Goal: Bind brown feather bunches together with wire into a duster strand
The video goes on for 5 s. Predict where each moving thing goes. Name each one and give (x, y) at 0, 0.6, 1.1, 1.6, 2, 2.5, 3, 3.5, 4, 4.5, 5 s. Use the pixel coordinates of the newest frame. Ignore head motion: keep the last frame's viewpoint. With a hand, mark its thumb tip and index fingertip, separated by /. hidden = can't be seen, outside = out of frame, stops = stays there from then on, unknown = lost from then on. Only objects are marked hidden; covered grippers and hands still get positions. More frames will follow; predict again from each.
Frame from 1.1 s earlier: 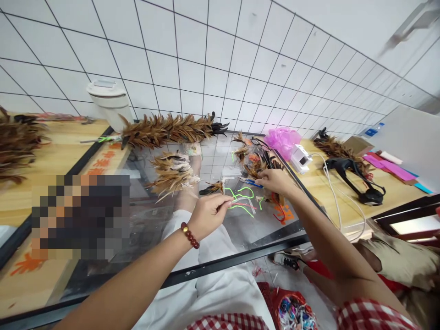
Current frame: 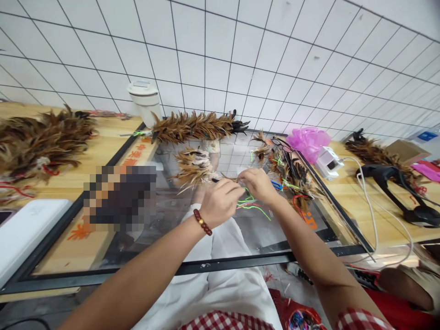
brown feather bunch with dark tip: (230, 185) (229, 185) (227, 184) (231, 193) (222, 191) (222, 194) (223, 193) (226, 192) (227, 194) (227, 195) (230, 191)
thin white string: hidden (235, 177) (236, 172) (233, 175) (230, 178) (232, 175) (232, 176) (232, 177) (257, 166) (237, 167) (237, 167)
left hand: (238, 192)/(246, 190) (236, 180)/(234, 187) (233, 177)/(233, 183) (239, 182)/(238, 186) (231, 177)/(228, 181) (233, 178)/(230, 181) (232, 179)/(229, 183) (235, 181)/(232, 183) (236, 185)/(232, 188) (240, 184)/(233, 187) (238, 184)/(236, 191)
right hand: (242, 181)/(237, 181) (243, 174)/(238, 176) (248, 167)/(245, 167) (237, 180)/(235, 179) (234, 184)/(238, 187) (237, 177)/(242, 182) (241, 178)/(241, 178) (236, 182)/(235, 182) (260, 167)/(260, 167) (238, 181)/(231, 180) (235, 183)/(234, 184)

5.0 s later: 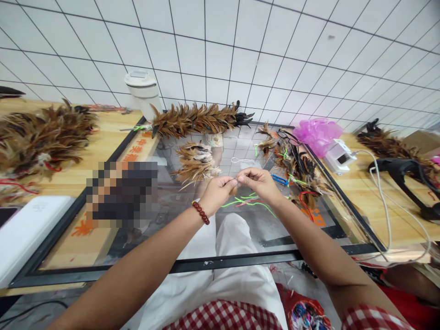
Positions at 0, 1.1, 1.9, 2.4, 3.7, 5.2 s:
brown feather bunch with dark tip: (234, 188) (192, 187) stops
small brown feather bunch: (265, 147) (265, 147) (265, 144) (232, 178) (239, 186) (237, 184)
neon green cord: hidden hidden (256, 148) (234, 173) hidden (247, 184)
left hand: (242, 180)/(239, 187) (251, 200)/(255, 206) (242, 181)/(243, 189) (234, 171)/(235, 174) (244, 180)/(240, 190) (238, 173)/(234, 185)

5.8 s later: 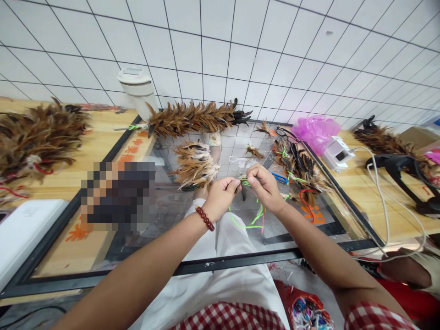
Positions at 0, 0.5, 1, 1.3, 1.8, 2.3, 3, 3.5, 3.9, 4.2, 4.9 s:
small brown feather bunch: (243, 184) (244, 188) (257, 196) (239, 178) (240, 184) (239, 179) (237, 193) (237, 194) (227, 172) (234, 176) (239, 181)
small feather bunch with green tie: (255, 152) (255, 152) (255, 152) (255, 152) (255, 152) (255, 152) (255, 152) (255, 152) (255, 152) (255, 152) (280, 142)
neon green cord: (245, 181) (258, 173) (266, 167) hidden hidden hidden hidden hidden hidden hidden hidden
left hand: (240, 180)/(240, 191) (240, 185)/(241, 195) (251, 192)/(250, 203) (237, 177)/(239, 186) (240, 180)/(239, 190) (243, 182)/(248, 179) (249, 184)/(245, 188) (247, 182)/(244, 189) (235, 170)/(234, 176) (238, 178)/(238, 182) (240, 183)/(242, 190)
right hand: (249, 179)/(250, 184) (267, 161)/(266, 168) (271, 158)/(274, 163) (257, 180)/(256, 176) (242, 177)/(237, 174) (241, 176)/(240, 175) (243, 177)/(243, 182) (243, 175)/(242, 179) (245, 196)/(248, 193) (245, 186)/(241, 187) (275, 145)/(278, 142)

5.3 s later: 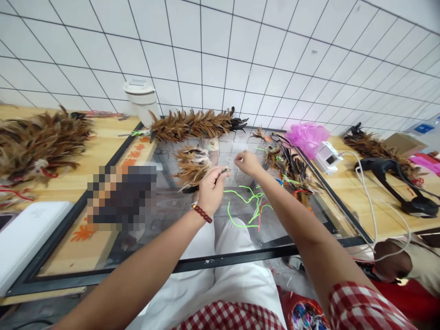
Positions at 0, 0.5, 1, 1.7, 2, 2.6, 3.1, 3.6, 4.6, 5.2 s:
small brown feather bunch: (224, 173) (222, 172) (233, 182) (237, 192) (244, 193) (231, 179) (244, 186) (229, 175) (236, 188) (227, 176)
thin white string: (237, 164) (241, 173) (240, 178) (240, 190) (246, 192) (247, 189) (247, 186) (232, 177) (239, 183) (237, 180)
left hand: (226, 172)/(230, 175) (230, 172)/(230, 178) (241, 181)/(238, 186) (242, 197)/(238, 203) (250, 193)/(244, 202) (231, 179)/(230, 186) (245, 189)/(241, 198) unknown
right hand: (236, 160)/(235, 160) (241, 173)/(239, 174) (237, 176)/(234, 177) (238, 187)/(233, 190) (238, 185)/(238, 187) (235, 186)/(232, 188) (240, 178)/(240, 180) (232, 180)/(231, 180) (238, 179)/(237, 177) (239, 175)/(237, 170)

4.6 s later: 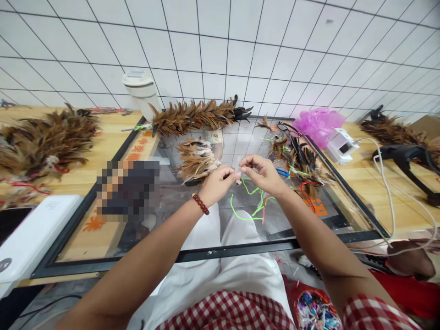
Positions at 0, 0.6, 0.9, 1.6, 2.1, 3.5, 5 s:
small brown feather bunch: (239, 180) (229, 168) (238, 174) (233, 176) (235, 173) (235, 165) (288, 144)
left hand: (240, 174)/(237, 182) (235, 175)/(234, 182) (238, 172)/(237, 184) (235, 171)/(233, 172) (233, 169)/(231, 170) (233, 172)/(231, 176) (236, 174)/(235, 168)
right hand: (241, 170)/(240, 169) (241, 166)/(239, 161) (239, 169)/(239, 173) (234, 181)/(238, 177) (237, 170)/(236, 173) (245, 164)/(244, 169) (292, 142)/(292, 137)

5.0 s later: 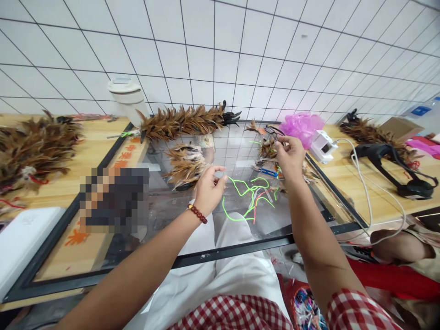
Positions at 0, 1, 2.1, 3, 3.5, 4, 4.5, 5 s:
brown feather bunch with dark tip: (184, 187) (184, 187) (207, 185) (206, 184) (205, 186) (207, 189) (206, 183) (204, 176)
left hand: (226, 177)/(225, 171) (246, 207)/(251, 204) (208, 181)/(205, 182) (208, 185)/(207, 185) (203, 174)/(207, 173) (208, 177)/(211, 174) (216, 177)/(218, 178) (206, 156)/(207, 163)
right hand: (277, 144)/(277, 139) (214, 178)/(211, 180) (219, 182)/(215, 183) (214, 183)/(207, 178) (214, 182)/(214, 184) (214, 180)/(211, 182) (218, 175)/(217, 175) (213, 167)/(216, 171)

